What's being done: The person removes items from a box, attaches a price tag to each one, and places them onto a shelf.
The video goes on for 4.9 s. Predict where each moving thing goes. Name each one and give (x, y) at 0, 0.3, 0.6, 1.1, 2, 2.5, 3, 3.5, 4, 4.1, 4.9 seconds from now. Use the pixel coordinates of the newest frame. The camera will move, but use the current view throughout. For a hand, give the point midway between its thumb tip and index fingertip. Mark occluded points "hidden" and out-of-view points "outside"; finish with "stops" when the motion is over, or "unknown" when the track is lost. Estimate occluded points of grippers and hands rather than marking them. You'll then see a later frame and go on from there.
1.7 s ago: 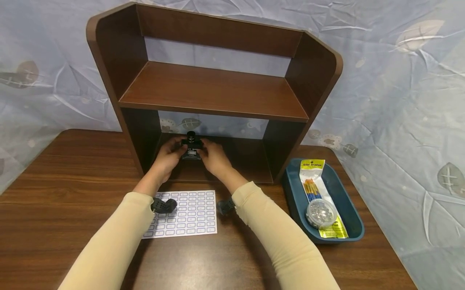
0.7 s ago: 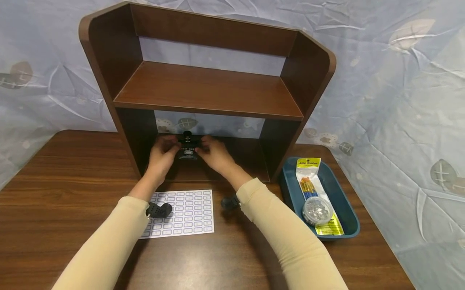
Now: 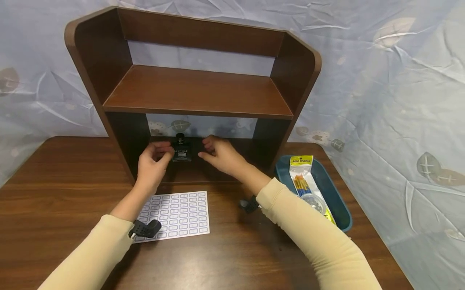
round clear plastic container of pins: (313, 205) hidden hidden hidden (311, 208) (311, 207) (310, 209) (310, 209) (309, 208) (310, 208) (310, 193)
left hand: (172, 147) (184, 154) (197, 161) (221, 173) (259, 191) (281, 204) (288, 209) stops
right hand: (200, 148) (208, 157) (223, 167) (257, 181) (304, 202) (307, 203) (309, 205) (308, 206) (309, 206) (309, 205) (309, 193)

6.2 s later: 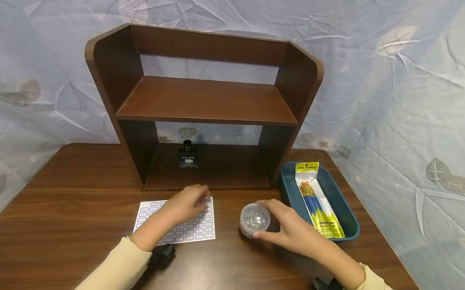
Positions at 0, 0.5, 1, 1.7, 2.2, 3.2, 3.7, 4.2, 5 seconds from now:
round clear plastic container of pins: (255, 221) (241, 225) (233, 222) (229, 218) stops
white sheet of price labels: (174, 222) (174, 222) (174, 222) (174, 222) (173, 220) (172, 221) (168, 219) (176, 203) (209, 176)
left hand: (207, 202) (181, 204) (173, 208) (172, 208) (167, 205) (149, 210) (147, 204) (155, 181) (189, 161)
right hand: (253, 217) (239, 222) (231, 219) (227, 216) (227, 216) (227, 216) (227, 215) (230, 205) (224, 161)

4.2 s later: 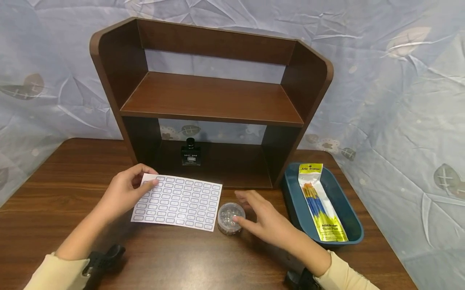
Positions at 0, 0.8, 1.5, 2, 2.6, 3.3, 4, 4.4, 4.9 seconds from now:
white sheet of price labels: (178, 201) (212, 176) (240, 187) (234, 179) (233, 178) (231, 180) (230, 181) stops
left hand: (158, 179) (192, 160) (218, 166) (221, 164) stops
right hand: (232, 205) (227, 160) (226, 163) (229, 157) (226, 159) stops

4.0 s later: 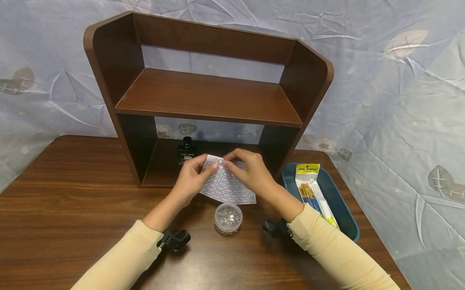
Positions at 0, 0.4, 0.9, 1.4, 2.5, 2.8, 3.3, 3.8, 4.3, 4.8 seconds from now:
white sheet of price labels: (228, 181) (229, 183) (229, 185) (229, 186) (228, 186) (228, 187) (227, 186) (228, 186) (229, 185) (206, 184)
left hand: (219, 164) (219, 164) (220, 166) (220, 166) (218, 165) (218, 165) (216, 164) (218, 167) (215, 166) (189, 165)
right hand: (224, 162) (223, 160) (222, 162) (223, 164) (223, 164) (223, 165) (224, 165) (226, 165) (229, 162) (234, 168)

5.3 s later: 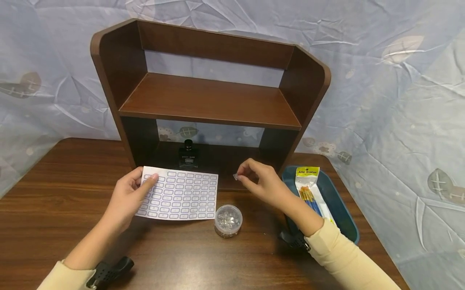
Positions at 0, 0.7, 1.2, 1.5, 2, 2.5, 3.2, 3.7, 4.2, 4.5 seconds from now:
white sheet of price labels: (177, 194) (157, 222) (159, 229) stops
small white price sticker: (236, 176) (239, 187) (240, 192) (241, 193) (240, 195) (238, 196) (233, 194) stops
left hand: (159, 174) (136, 201) (135, 209) (136, 210) (137, 201) (196, 195) (228, 196) stops
right hand: (238, 177) (239, 186) (239, 191) (239, 192) (239, 194) (237, 196) (232, 194) (234, 190) (237, 192) (237, 194)

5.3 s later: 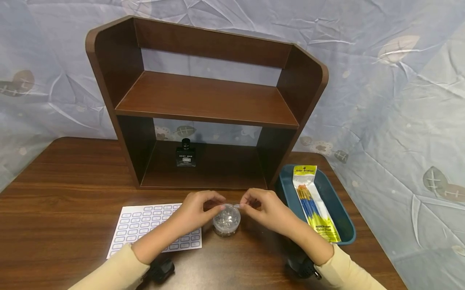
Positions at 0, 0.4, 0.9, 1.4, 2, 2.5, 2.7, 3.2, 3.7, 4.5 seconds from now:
small white price sticker: (237, 206) (237, 219) (233, 231) (228, 235) stops
left hand: (225, 204) (225, 206) (225, 209) (225, 209) (226, 212) (226, 220) stops
right hand: (241, 206) (239, 219) (236, 231) (232, 237) (232, 237) (230, 237) (231, 237) (231, 237) stops

